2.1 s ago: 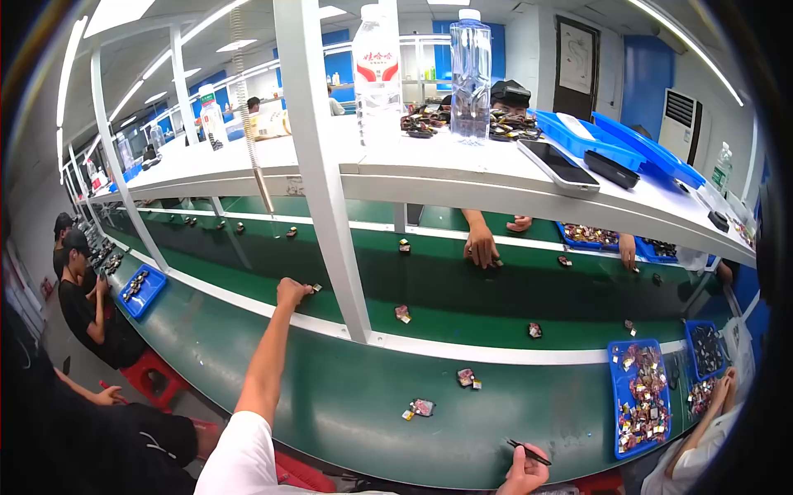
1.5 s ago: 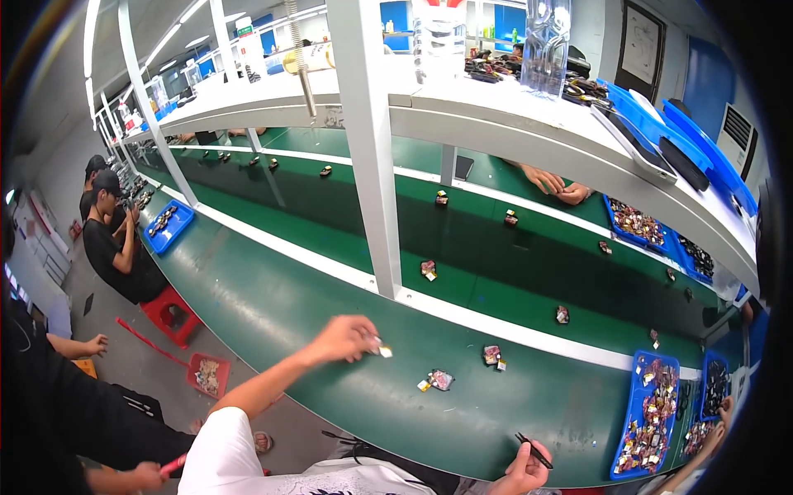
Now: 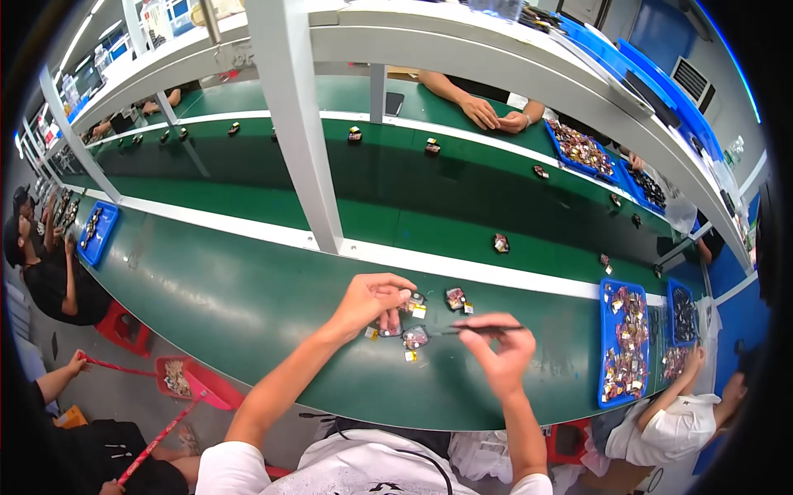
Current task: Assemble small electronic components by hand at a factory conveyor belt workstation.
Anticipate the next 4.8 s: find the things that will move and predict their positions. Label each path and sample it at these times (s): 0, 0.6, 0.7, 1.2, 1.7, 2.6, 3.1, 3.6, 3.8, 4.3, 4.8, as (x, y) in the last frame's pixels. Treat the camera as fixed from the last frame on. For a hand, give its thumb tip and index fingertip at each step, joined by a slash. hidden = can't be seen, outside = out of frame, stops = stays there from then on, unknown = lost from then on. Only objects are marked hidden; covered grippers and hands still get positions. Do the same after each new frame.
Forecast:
black tweezers: (486, 328) (460, 316) (460, 318) (455, 319) (455, 317) (456, 316) (453, 327) (454, 326) (457, 321) (452, 330) (433, 345)
left hand: (406, 293)/(410, 286) (409, 300)/(412, 293) (409, 302)/(412, 295) (409, 306)/(412, 298) (410, 310)/(414, 299) (410, 308)/(418, 300) (411, 306)/(419, 299) (410, 305)/(417, 299) (410, 305)/(417, 300) stops
right hand: (463, 330)/(469, 322) (442, 318)/(446, 313) (440, 320)/(445, 315) (440, 320)/(444, 314) (440, 321)/(445, 314) (440, 320)/(444, 314) (434, 322)/(438, 319) (434, 323)/(439, 318) (435, 321)/(440, 317) (431, 326)/(433, 322) (428, 332)/(423, 328)

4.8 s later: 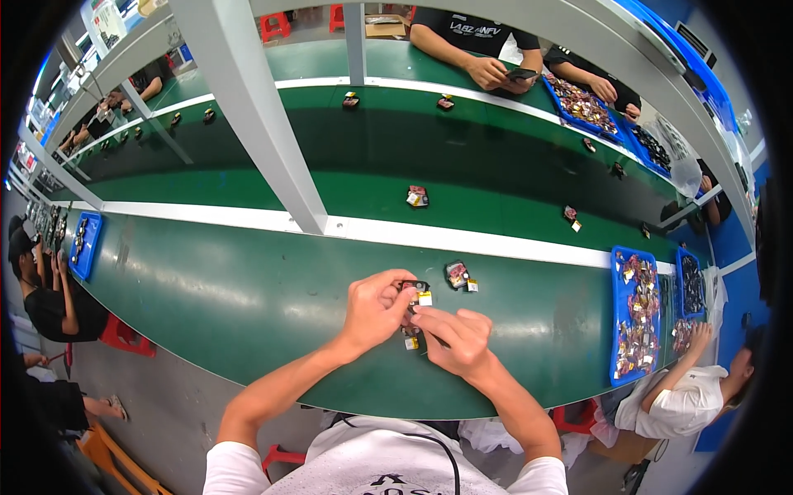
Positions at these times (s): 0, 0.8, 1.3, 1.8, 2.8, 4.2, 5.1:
black tweezers: (436, 334) (444, 306) (453, 296) (460, 291) (457, 290) (460, 299) (453, 304)
small circuit module with battery: (415, 295) (261, 179) stops
small circuit module with battery: (418, 196) (405, 196) (395, 212) (411, 283) (419, 289) stops
left hand: (414, 287)/(415, 278) (395, 183)/(400, 181) (382, 200)/(384, 198) (405, 279)/(405, 273) (414, 288)/(415, 279) stops
right hand: (429, 318)/(424, 317) (431, 302)/(437, 296) (437, 297)/(443, 289) (444, 293)/(449, 289) (443, 294)/(445, 288) (442, 297)/(445, 293) (434, 304)/(439, 297)

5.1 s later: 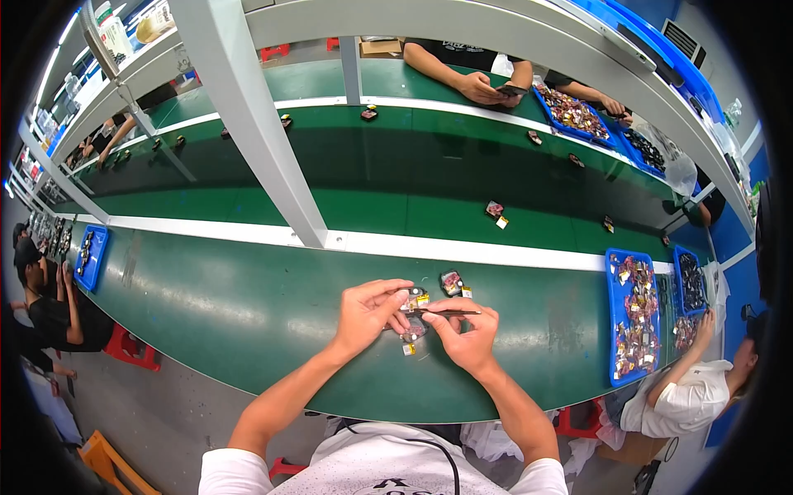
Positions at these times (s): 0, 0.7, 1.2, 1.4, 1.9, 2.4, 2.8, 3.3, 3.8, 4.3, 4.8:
black tweezers: (446, 312) (444, 328) (441, 330) (459, 314) (449, 326) (454, 303) (462, 297) (451, 307) (449, 306) (456, 297) (459, 311)
small circuit module with battery: (415, 298) (415, 298) (417, 301) (404, 233) (343, 201) stops
small circuit module with battery: (494, 210) (494, 210) (494, 210) (494, 210) (483, 209) (462, 230) (401, 303) (404, 303) (406, 305) (410, 304) (416, 301)
left hand: (403, 294)/(411, 286) (411, 299)/(415, 284) (413, 297)/(415, 287) (400, 227)/(400, 223) (465, 202)/(465, 187) (435, 217)/(430, 214) (394, 283)/(395, 279) (407, 293)/(405, 289) (406, 295)/(404, 290) (406, 295)/(410, 289) (406, 295)/(417, 284)
right hand: (428, 313)/(431, 306) (431, 320)/(430, 319) (427, 320)/(426, 323) (446, 306)/(452, 304) (432, 316)/(438, 313) (435, 307)/(441, 298) (442, 300)/(445, 296) (435, 308)/(439, 303) (435, 307)/(439, 304) (441, 301)/(443, 293) (437, 310)/(441, 305)

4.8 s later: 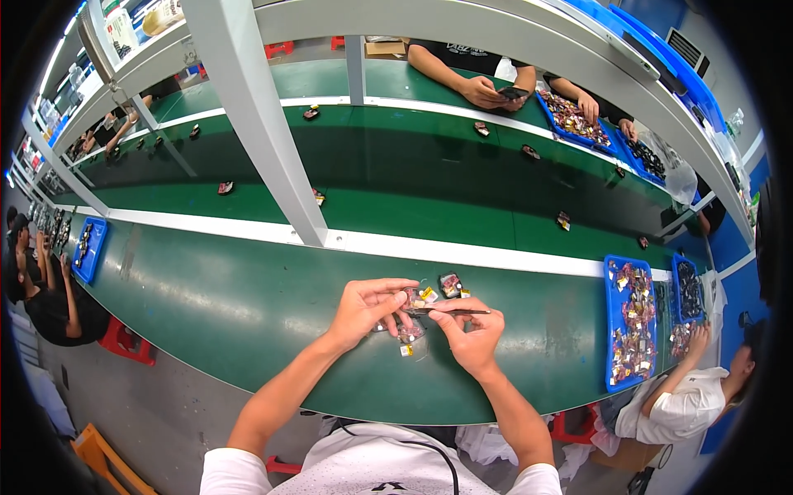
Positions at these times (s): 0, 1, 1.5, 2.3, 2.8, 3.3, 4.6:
black tweezers: (456, 312) (451, 316) (437, 335) (445, 325) (457, 307) (490, 286) (451, 301)
small circuit module with battery: (414, 299) (415, 301) (416, 304) (440, 302) (421, 248) (321, 196) (321, 196)
small circuit module with battery: (450, 285) (450, 285) (450, 285) (450, 285) (450, 285) (450, 285) (411, 292)
left hand: (403, 295)/(416, 284) (404, 297)/(411, 284) (405, 301)/(409, 290) (419, 295)/(415, 281) (397, 233)/(396, 229) (438, 262)/(440, 251) (403, 286)/(406, 279)
right hand: (434, 310)/(438, 306) (429, 316)/(433, 311) (421, 325)/(421, 326) (431, 315)/(430, 315) (444, 302)/(449, 300) (474, 281)/(484, 276) (438, 303)/(443, 298)

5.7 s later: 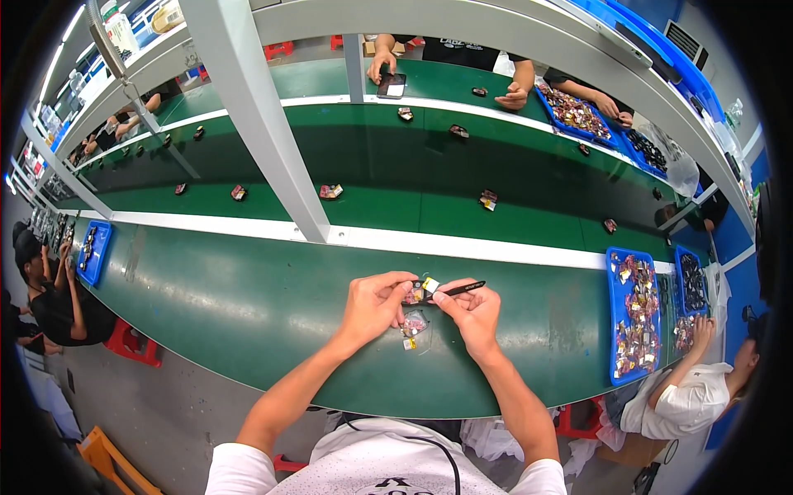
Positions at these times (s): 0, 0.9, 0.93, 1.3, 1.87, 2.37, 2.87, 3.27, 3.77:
black tweezers: (456, 291) (454, 297) (454, 297) (457, 298) (454, 302) (450, 307) stops
right hand: (439, 295)/(440, 289) (436, 302)/(440, 296) (436, 302)/(441, 296) (436, 302)/(441, 297) (434, 304)/(439, 299) (432, 306)/(436, 301) stops

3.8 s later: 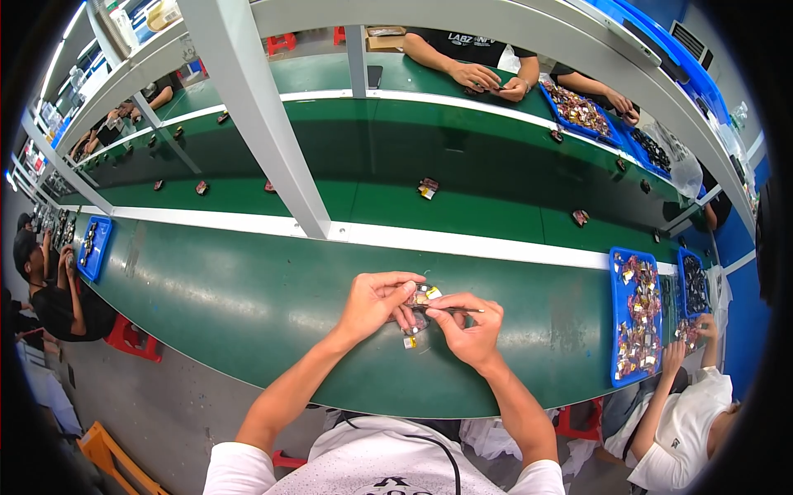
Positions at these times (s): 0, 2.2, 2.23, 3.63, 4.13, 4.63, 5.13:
black tweezers: (451, 309) (442, 316) (442, 316) (443, 313) (455, 307) (469, 286) (461, 291)
small circuit module with battery: (420, 297) (426, 296) (426, 296) (428, 295) (448, 294) (428, 203) (414, 205)
small circuit module with battery: (428, 188) (428, 188) (428, 188) (428, 188) (428, 188) (428, 188) (349, 157)
left hand: (412, 285)/(423, 282) (416, 287)/(416, 283) (416, 287)/(415, 283) (415, 279)/(416, 276) (430, 275)/(431, 273) (421, 188)/(415, 186) (347, 176)/(351, 168)
right hand: (432, 309)/(437, 305) (431, 310)/(432, 312) (431, 310)/(432, 312) (430, 308)/(431, 308) (442, 299)/(442, 300) (459, 280)/(465, 277) (452, 286)/(457, 284)

